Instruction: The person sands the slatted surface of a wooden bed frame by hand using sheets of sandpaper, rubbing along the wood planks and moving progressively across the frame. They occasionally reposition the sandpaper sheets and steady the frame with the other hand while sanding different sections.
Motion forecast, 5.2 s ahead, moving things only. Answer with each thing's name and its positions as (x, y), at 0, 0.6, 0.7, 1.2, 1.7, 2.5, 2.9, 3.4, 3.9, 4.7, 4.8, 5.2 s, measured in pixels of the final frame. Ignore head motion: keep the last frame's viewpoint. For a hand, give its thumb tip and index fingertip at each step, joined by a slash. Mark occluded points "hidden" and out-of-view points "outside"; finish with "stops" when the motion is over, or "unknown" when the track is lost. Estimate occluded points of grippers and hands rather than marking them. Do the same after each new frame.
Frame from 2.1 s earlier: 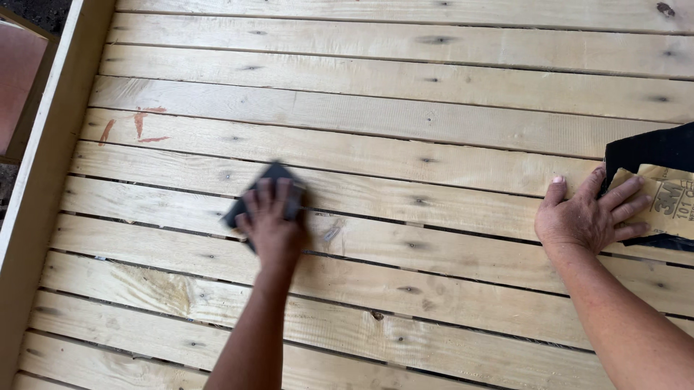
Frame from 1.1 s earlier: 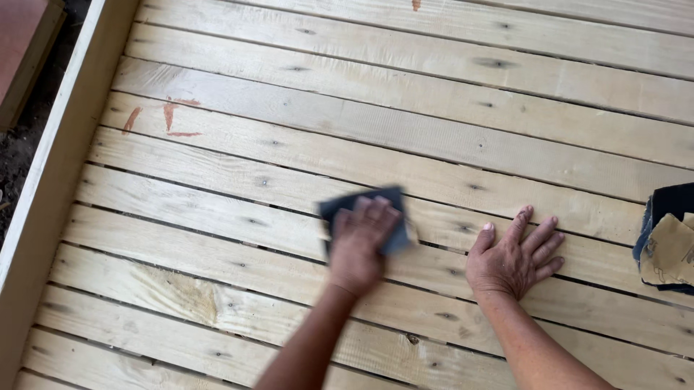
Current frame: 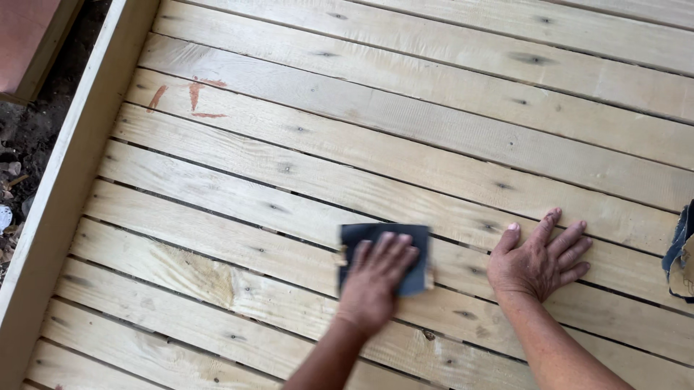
dark sandpaper sheet: (385, 259) (263, 215) (257, 207) (270, 230) (281, 245) (313, 200) (447, 248) (408, 222) (398, 214) (511, 216) (433, 201) (482, 282)
left hand: (382, 278)/(405, 242) (290, 227)/(277, 188) (283, 226)/(271, 187) (293, 245)/(283, 201) (299, 260)/(294, 213) (340, 214)/(335, 174) (460, 267)/(473, 224) (423, 250)/(428, 204) (423, 242)/(417, 195) (508, 244)/(535, 208) (439, 222)/(469, 188) (485, 301)/(507, 262)
right hand: (512, 226)/(559, 209) (513, 226)/(561, 209) (514, 225)/(561, 208) (513, 225)/(561, 208) (512, 225)/(559, 208) (518, 232)/(553, 210) (513, 233)/(546, 210) (510, 232)/(540, 209) (584, 279)/(619, 260) (560, 275)/(598, 257) stops

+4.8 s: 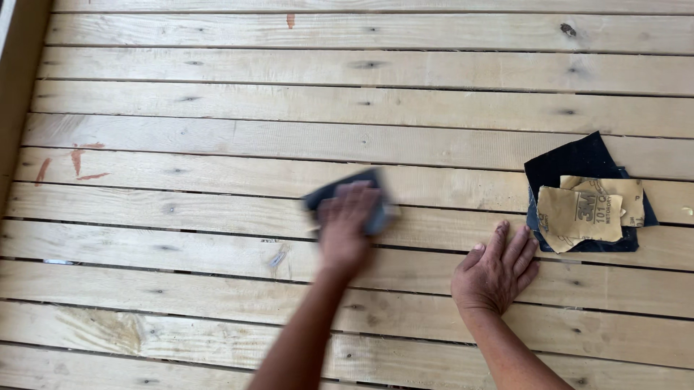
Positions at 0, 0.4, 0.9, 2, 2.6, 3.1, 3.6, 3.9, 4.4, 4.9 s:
dark sandpaper sheet: (347, 205) (411, 271) (368, 282) (340, 286) (309, 285) (257, 279) (194, 273) (249, 304) (298, 302) (313, 283)
left hand: (359, 223)/(376, 185) (418, 288)/(427, 246) (388, 306)/(383, 260) (365, 311)/(360, 261) (328, 294)/(325, 255) (283, 296)/(272, 252) (222, 276)/(198, 240) (263, 328)/(274, 285) (309, 317)/(320, 278) (329, 298)/(333, 257)
right hand: (477, 247)/(507, 221) (477, 242)/(506, 217) (479, 235)/(506, 210) (490, 223)/(517, 197) (393, 251)/(406, 219) (357, 272)/(391, 247) (371, 277)/(404, 250) (376, 279)/(409, 252) stops

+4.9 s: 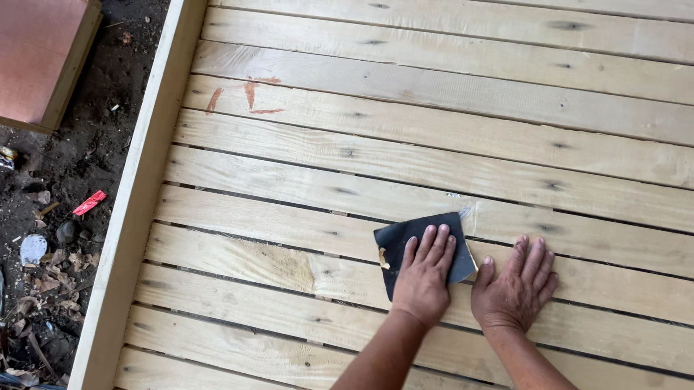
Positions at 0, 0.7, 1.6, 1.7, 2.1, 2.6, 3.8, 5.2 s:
dark sandpaper sheet: (424, 253) (340, 205) (431, 224) (419, 221) (443, 225) (302, 198) (292, 194) (224, 220)
left hand: (439, 270)/(450, 230) (343, 226)/(358, 223) (431, 250)/(444, 248) (418, 246)/(432, 245) (448, 250)/(455, 250) (311, 222)/(321, 214) (293, 210)/(311, 207) (254, 232)/(255, 229)
right hand: (486, 261)/(526, 238) (474, 264)/(514, 241) (468, 265)/(507, 243) (468, 266)/(506, 243) (469, 266)/(503, 243) (489, 265)/(519, 242) (447, 293)/(485, 277) (453, 285)/(490, 268)

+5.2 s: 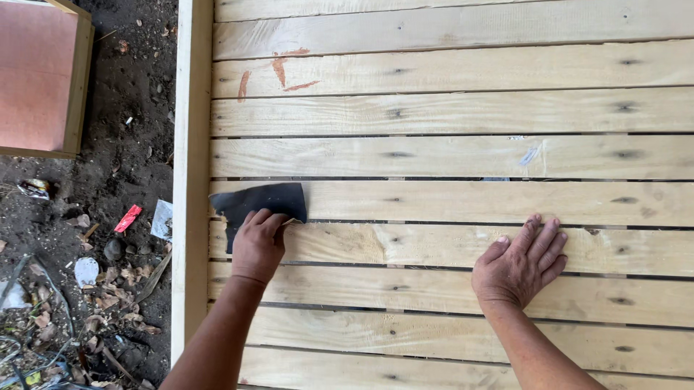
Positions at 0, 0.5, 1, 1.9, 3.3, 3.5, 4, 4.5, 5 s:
dark sandpaper sheet: (260, 214) (277, 208) (276, 208) (271, 209) (285, 206) (246, 207) (266, 206) (248, 206) (275, 233)
left hand: (291, 221)/(291, 218) (306, 216)/(309, 210) (313, 221)/(320, 221) (295, 221)/(306, 221) (311, 225)/(320, 217) (277, 219)/(283, 213) (300, 223)/(308, 215) (269, 223)/(275, 214) (307, 229)/(308, 223)

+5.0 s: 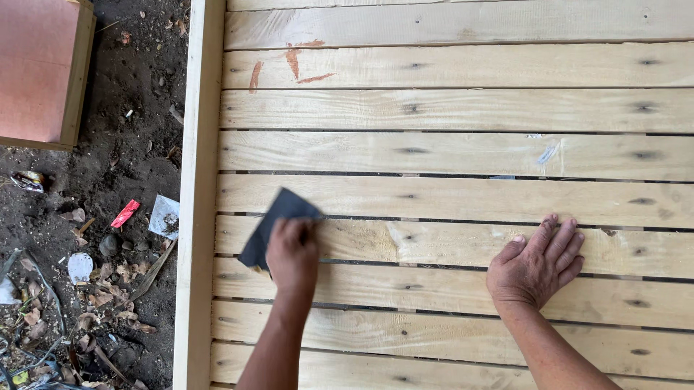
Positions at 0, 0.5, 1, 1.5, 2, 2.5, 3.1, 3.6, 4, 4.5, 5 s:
dark sandpaper sheet: (279, 231) (297, 223) (327, 232) (359, 247) (357, 218) (443, 216) (465, 188) (535, 176) (438, 154) (361, 143) (419, 126)
left hand: (311, 227)/(312, 222) (325, 224)/(327, 220) (360, 235)/(357, 227) (383, 251)/(386, 240) (375, 236)/(394, 200) (450, 245)/(472, 210) (468, 218)/(495, 184) (545, 199)/(560, 158) (463, 161)/(452, 119) (395, 150)/(367, 109) (443, 141)/(444, 103)
right hand: (517, 239)/(554, 216) (514, 238)/(551, 215) (510, 238)/(547, 216) (508, 237)/(545, 215) (508, 240)/(546, 218) (506, 249)/(544, 226) (483, 253)/(521, 227) (600, 202)/(614, 168) (622, 180)/(645, 145) (618, 195)/(641, 159) (621, 197)/(647, 161)

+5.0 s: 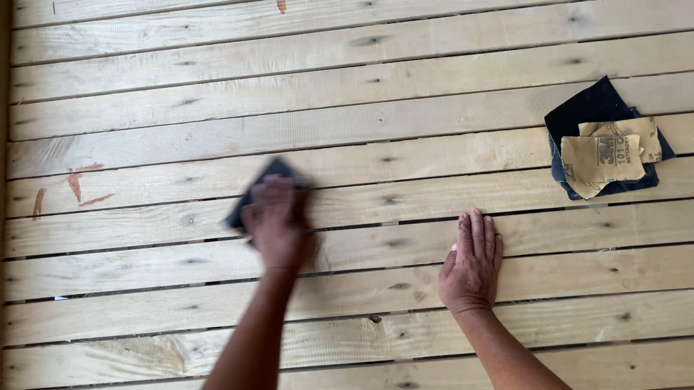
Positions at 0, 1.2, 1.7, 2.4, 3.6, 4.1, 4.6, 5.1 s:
dark sandpaper sheet: (269, 199) (335, 212) (317, 196) (333, 167) (447, 135) (388, 130) (340, 110) (387, 146)
stack of black and tan sandpaper sheets: (605, 145) (550, 146) (576, 183) outside stops
left hand: (297, 209)/(290, 176) (365, 208)/(357, 180) (347, 191)/(336, 161) (366, 163)/(342, 129) (467, 153)/(464, 110) (416, 134)/(405, 98) (373, 106)/(350, 82) (399, 163)/(405, 123)
right hand: (454, 248)/(467, 214) (527, 163)/(601, 108) (584, 188)/(611, 180) (621, 181)/(659, 158) (549, 197)/(592, 177) stops

